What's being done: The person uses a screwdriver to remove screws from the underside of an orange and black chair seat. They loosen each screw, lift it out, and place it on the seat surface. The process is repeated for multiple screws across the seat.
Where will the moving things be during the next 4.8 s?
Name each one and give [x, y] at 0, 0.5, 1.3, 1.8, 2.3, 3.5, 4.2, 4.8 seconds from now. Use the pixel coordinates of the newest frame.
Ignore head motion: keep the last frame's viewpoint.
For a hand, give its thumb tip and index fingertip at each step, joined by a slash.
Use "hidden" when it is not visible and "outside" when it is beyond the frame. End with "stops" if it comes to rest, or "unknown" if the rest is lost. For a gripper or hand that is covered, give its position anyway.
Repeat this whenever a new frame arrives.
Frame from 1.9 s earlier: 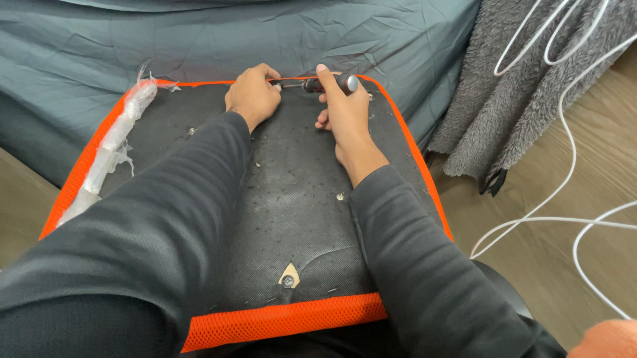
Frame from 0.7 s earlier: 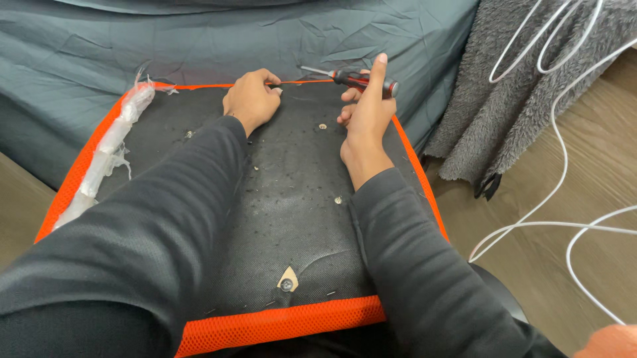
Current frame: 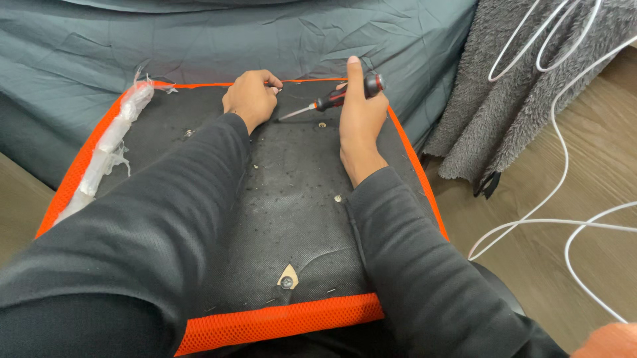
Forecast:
red and black screwdriver: [333, 98] [335, 104] [329, 104] [339, 104] [310, 124] [332, 86] [312, 96] [319, 95]
right hand: [355, 60]/[342, 91] [365, 60]/[345, 94] [344, 60]/[341, 89] [373, 51]/[348, 83] [313, 76]/[310, 101] [345, 46]/[343, 62] [283, 87]/[298, 97] [292, 79]/[302, 92]

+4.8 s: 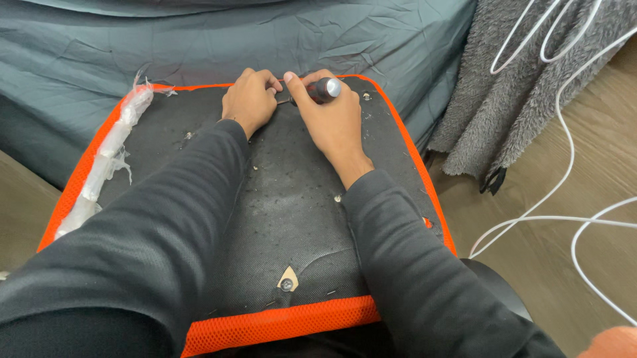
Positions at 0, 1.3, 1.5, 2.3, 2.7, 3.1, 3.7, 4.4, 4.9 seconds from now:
red and black screwdriver: [316, 92] [348, 82] [347, 81] [328, 91] [327, 92] [327, 92] [325, 91] [313, 89] [306, 94]
left hand: [273, 91]/[275, 91] [277, 90]/[268, 87] [275, 89]/[268, 89] [277, 89]/[268, 90] [275, 91]/[270, 86] [271, 92]/[273, 90] [273, 89]/[269, 87] [206, 99]/[205, 85] [228, 122]/[225, 122]
right hand: [287, 76]/[298, 89] [382, 54]/[350, 77] [375, 54]/[347, 77] [326, 65]/[328, 93] [326, 66]/[327, 93] [325, 67]/[326, 93] [320, 67]/[323, 90] [305, 69]/[311, 90] [285, 84]/[293, 92]

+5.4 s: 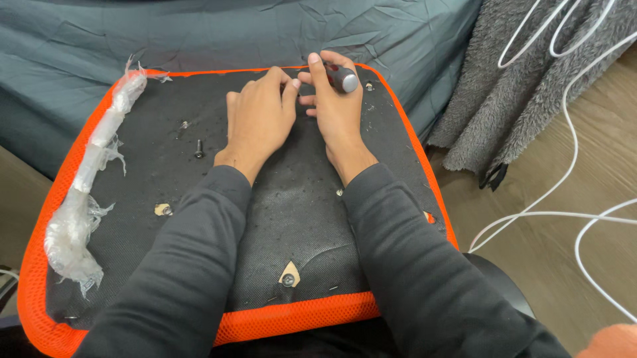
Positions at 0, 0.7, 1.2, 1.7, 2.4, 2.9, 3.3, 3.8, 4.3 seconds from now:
red and black screwdriver: [336, 78] [353, 80] [358, 83] [372, 56] [372, 55] [382, 55] [372, 53] stops
left hand: [295, 82]/[286, 89] [328, 91]/[319, 98] [334, 106]/[328, 107] [329, 110]/[319, 108] [320, 105]/[319, 99] [320, 110]/[317, 102] [326, 116]/[326, 100] [322, 107]/[321, 98] [324, 113]/[323, 102]
right hand: [313, 60]/[319, 57] [329, 77]/[341, 62] [337, 86]/[348, 66] [346, 56]/[356, 56] [345, 55]/[355, 51] [364, 45]/[360, 54] [357, 38]/[356, 43] [356, 39]/[354, 40] [353, 40]/[351, 45]

